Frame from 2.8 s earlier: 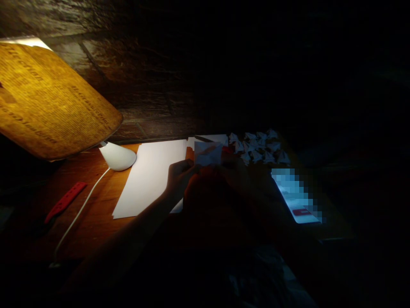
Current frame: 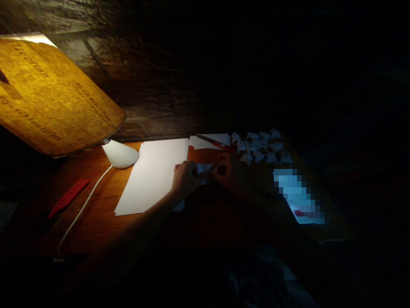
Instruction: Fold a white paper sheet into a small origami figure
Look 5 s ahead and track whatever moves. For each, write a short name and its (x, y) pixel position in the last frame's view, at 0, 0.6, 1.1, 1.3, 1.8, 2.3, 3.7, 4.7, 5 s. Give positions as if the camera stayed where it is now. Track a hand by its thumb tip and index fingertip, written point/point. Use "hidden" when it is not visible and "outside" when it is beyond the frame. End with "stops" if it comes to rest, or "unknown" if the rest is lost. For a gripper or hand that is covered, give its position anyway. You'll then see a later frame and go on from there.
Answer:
left hand: (204, 172)/(195, 177) (205, 169)/(195, 176) (202, 175)/(195, 175) (202, 176)/(195, 176) (204, 176)/(196, 175) (204, 171)/(200, 171) (204, 178)/(199, 178) (204, 181)/(201, 181) (203, 179)/(204, 181)
right hand: (211, 171)/(216, 159) (210, 174)/(212, 160) (211, 175)/(214, 157) (211, 175)/(213, 158) (211, 175)/(213, 159) (210, 175)/(213, 159) (210, 174)/(212, 161) (213, 179)/(209, 167) (217, 175)/(210, 169)

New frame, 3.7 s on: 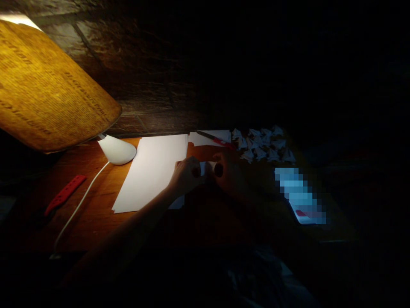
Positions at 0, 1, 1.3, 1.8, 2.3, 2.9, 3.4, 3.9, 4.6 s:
small white folded paper: (206, 169) (207, 171) (208, 174) (211, 176) (211, 176) (207, 178) stops
left hand: (203, 176)/(198, 176) (203, 179)/(200, 178) (203, 177)/(203, 179) (206, 179)/(206, 176) (204, 177)/(207, 174) (201, 178)/(206, 175) (203, 178)/(207, 172) stops
right hand: (210, 172)/(212, 158) (213, 176)/(209, 164) (217, 173)/(210, 166) (216, 176)/(207, 170) (214, 177)/(210, 173) (214, 176)/(205, 174) (214, 179)/(208, 171) (211, 186)/(210, 171) (209, 186)/(206, 171)

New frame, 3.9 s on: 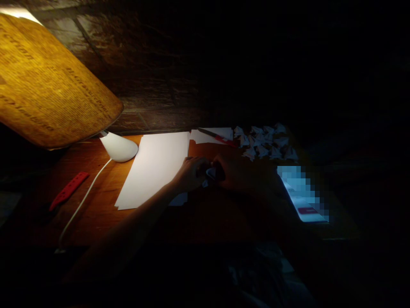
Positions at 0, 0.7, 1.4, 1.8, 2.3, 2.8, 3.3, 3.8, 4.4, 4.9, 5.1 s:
left hand: (204, 176)/(209, 169) (202, 173)/(209, 168) (202, 174)/(210, 173) (206, 172)/(212, 173) (208, 178)/(213, 176) (210, 181)/(211, 179) (207, 181)/(209, 177) (210, 186)/(210, 179) (207, 183)/(209, 179) (209, 184)/(210, 182) (208, 184)/(209, 185)
right hand: (213, 183)/(212, 169) (210, 184)/(208, 169) (218, 180)/(206, 173) (219, 180)/(210, 177) (220, 179)/(214, 173) (216, 177)/(213, 173) (216, 179)/(213, 174) (215, 179)/(210, 175) (215, 180)/(211, 176) (217, 180)/(213, 179) (218, 180)/(212, 180)

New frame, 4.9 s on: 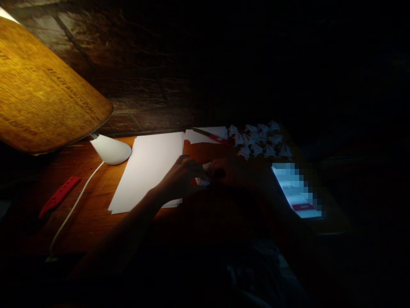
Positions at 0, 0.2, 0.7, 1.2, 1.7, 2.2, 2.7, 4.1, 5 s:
left hand: (203, 184)/(205, 182) (203, 184)/(205, 185) (202, 185)/(205, 185) (200, 185)/(202, 187) (197, 186)/(203, 189) (200, 184)/(204, 183) (199, 180)/(202, 181) (204, 163)/(202, 169) (199, 164)/(197, 162)
right hand: (212, 180)/(208, 179) (213, 180)/(207, 180) (210, 182)/(207, 184) (212, 182)/(207, 185) (213, 183)/(207, 185) (215, 181)/(209, 184) (212, 181)/(208, 183) (205, 167)/(211, 169) (203, 165)/(209, 166)

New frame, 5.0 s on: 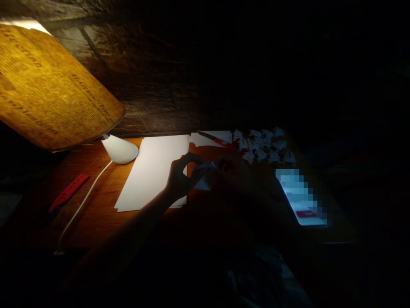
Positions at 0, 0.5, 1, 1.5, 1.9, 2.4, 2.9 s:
small white folded paper: (204, 175) (202, 169) (205, 170) (211, 180) (208, 173) (213, 175) (210, 177)
right hand: (209, 168)/(215, 169) (212, 166)/(217, 167) (211, 170)/(216, 160) (214, 165)/(223, 153) (209, 169)/(216, 170) stops

